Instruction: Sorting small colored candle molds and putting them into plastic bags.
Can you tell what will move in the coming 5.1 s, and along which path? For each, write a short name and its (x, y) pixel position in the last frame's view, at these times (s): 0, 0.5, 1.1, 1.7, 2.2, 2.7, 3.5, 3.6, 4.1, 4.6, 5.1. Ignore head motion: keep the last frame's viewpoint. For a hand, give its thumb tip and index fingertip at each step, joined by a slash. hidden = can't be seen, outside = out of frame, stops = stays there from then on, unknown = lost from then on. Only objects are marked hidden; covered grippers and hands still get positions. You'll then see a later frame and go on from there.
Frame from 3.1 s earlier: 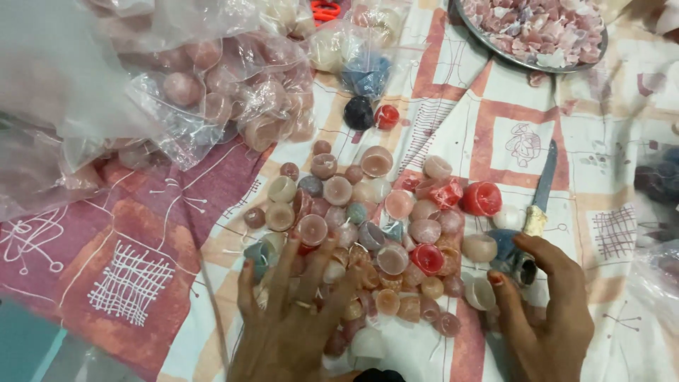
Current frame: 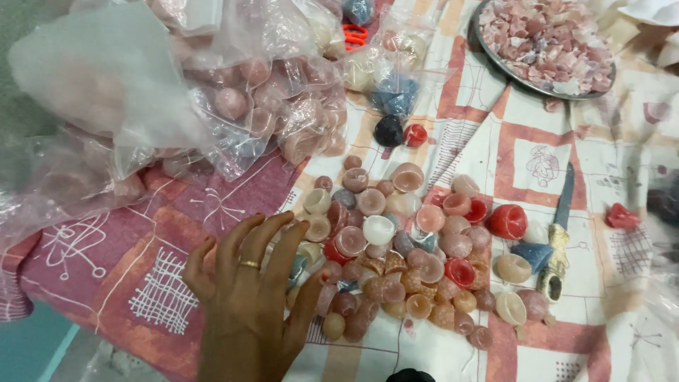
large clear plastic bag: hidden hidden (449, 250) (316, 195) (362, 212) (342, 193) (330, 196) (337, 193) (324, 185) (309, 190) (309, 187)
left hand: (320, 275)/(299, 223) (526, 380)/(503, 287) (349, 255)/(364, 253) (344, 277)/(345, 289) (390, 296)/(388, 290) (419, 312)/(405, 299) (414, 309)/(414, 300) (416, 309)/(413, 303) (435, 329)/(421, 199) (401, 288)/(406, 251) (348, 242)/(360, 225)

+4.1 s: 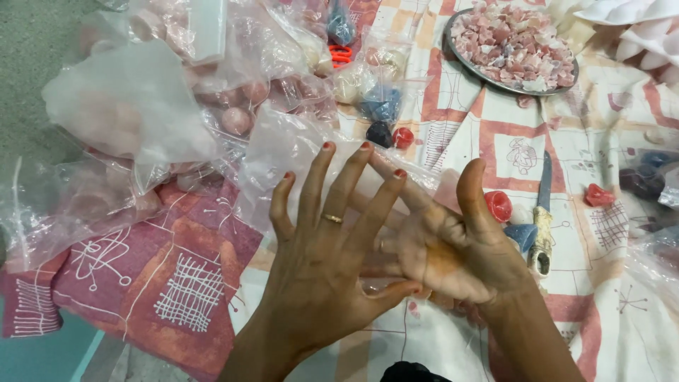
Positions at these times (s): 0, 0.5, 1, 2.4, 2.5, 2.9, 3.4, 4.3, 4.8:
large clear plastic bag: (318, 178) (306, 185) (306, 186) (410, 194) (415, 191) (435, 193) (433, 211) (323, 117) (315, 137)
large red candle mold: (498, 206) (498, 206) (498, 206) (498, 205) (494, 204) (506, 212) (467, 130) hidden hidden
red cup candle mold: (462, 199) (462, 199) (462, 199) (473, 197) (475, 193) (501, 186) (432, 134) hidden hidden
red dome candle mold: (343, 246) (343, 246) (343, 246) (343, 246) (343, 246) (343, 246) (343, 246) (343, 246) (373, 255)
left hand: (422, 294)/(397, 180) (392, 264)/(390, 227) (343, 230)/(352, 213) (378, 181)/(390, 154) (382, 175)/(393, 150) (401, 175)/(411, 150) (404, 177)/(414, 145) (267, 109)/(287, 52) (254, 129)/(273, 77)
right hand: (487, 158)/(361, 158) (459, 175)/(342, 178) (385, 253)/(361, 215) (471, 210)/(468, 185) (480, 208)/(472, 180) (496, 201)/(494, 169) (443, 154)/(464, 92) (412, 207)/(394, 185) (389, 278)/(361, 241)

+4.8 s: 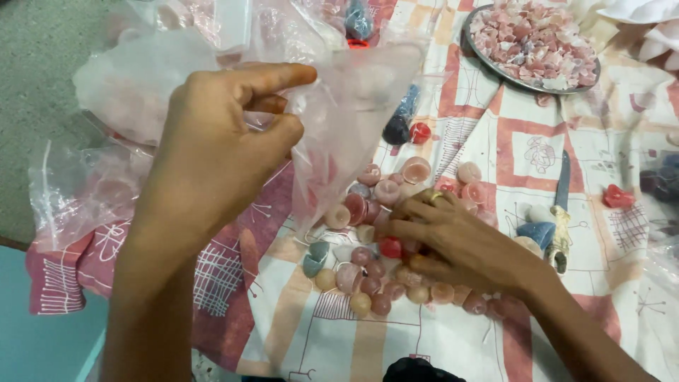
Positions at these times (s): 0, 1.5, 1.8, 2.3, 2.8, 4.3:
large clear plastic bag: (345, 127) (529, 170) (479, 125) (463, 135) (452, 144) (435, 187)
left hand: (286, 118)/(305, 67) (459, 113)/(501, 77) (379, 111)/(408, 134) (417, 143)/(426, 154) (430, 147)/(410, 171) (423, 150)/(410, 148)
right hand: (407, 270)/(378, 234) (496, 176)/(484, 155) (495, 167)/(486, 160) (491, 170)/(510, 137) (482, 185)/(489, 149) (463, 224)/(466, 173)

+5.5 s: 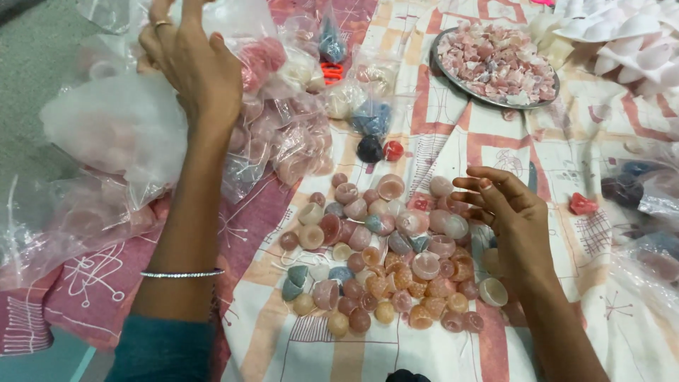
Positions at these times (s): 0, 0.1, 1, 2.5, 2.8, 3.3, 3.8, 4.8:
large clear plastic bag: (246, 48) (251, 49) (319, 114) stops
small red candle mold: (394, 151) (394, 151) (383, 155) (391, 189) hidden hidden hidden hidden
blue cone candle mold: hidden hidden (501, 244) (501, 244) (501, 244) (475, 228) (465, 227) (444, 224)
left hand: (217, 40)/outside (219, 46)/(225, 11) (385, 151)/(386, 129) (409, 202)/(405, 199) (408, 204)/(404, 199) (410, 204)/(407, 198) (408, 200)/(406, 196) (406, 174)/(407, 182)
right hand: (483, 185)/(470, 175) (479, 188)/(468, 177) (479, 190)/(468, 181) (498, 209)/(495, 199) (502, 214)/(503, 207) (494, 193)/(482, 185) (463, 209)/(458, 192) unknown

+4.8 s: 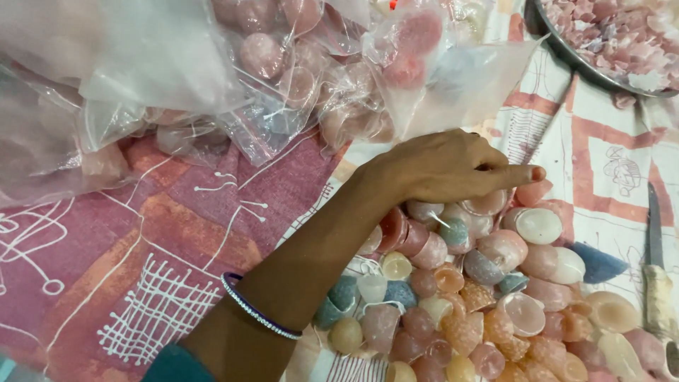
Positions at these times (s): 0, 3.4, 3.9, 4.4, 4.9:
small clear zip bag: hidden hidden (564, 170) (591, 45) (583, 109)
left hand: (539, 180)/(502, 185) (500, 95)/(499, 105) (515, 111)/(499, 133) (515, 38)/(522, 37) (519, 135)/(526, 131)

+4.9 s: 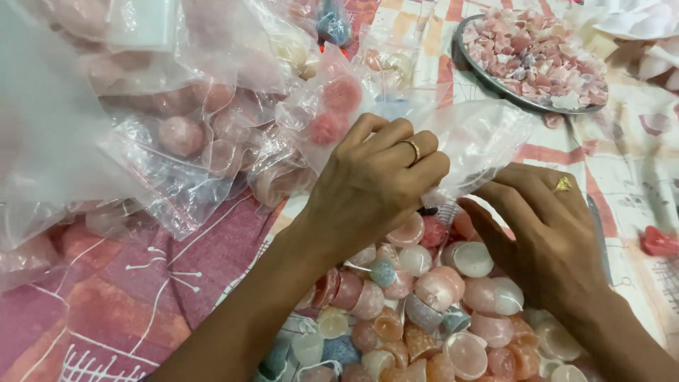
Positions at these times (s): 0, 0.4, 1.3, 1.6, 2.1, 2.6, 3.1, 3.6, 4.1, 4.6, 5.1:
small clear zip bag: (477, 143) (483, 156) (475, 166) (477, 173) (477, 210) (468, 226) (446, 158) (448, 174) (443, 178) (442, 188) (420, 139)
pale pink candle mold: (404, 228) (404, 228) (404, 228) (404, 228) (404, 228) (404, 228) (404, 228) (454, 202) (514, 169) (532, 185) (554, 146)
left hand: (430, 171)/(432, 169) (450, 210)/(462, 167) (457, 280)/(529, 192) (453, 291)/(535, 197) (450, 318)/(532, 187) (449, 289)/(535, 188) (476, 243)/(471, 100) (465, 257)/(460, 125) (463, 255)/(459, 124) (464, 263)/(459, 140) (469, 199)/(406, 85)
right hand: (471, 209)/(479, 188) (475, 218)/(453, 198) (469, 258)/(454, 235) (467, 256)/(449, 244) (460, 263)/(452, 233) (454, 277)/(440, 255) (500, 199)/(502, 169) (435, 259)/(428, 230) (504, 187)/(543, 159) (512, 198)/(587, 187) (530, 172)/(566, 160)

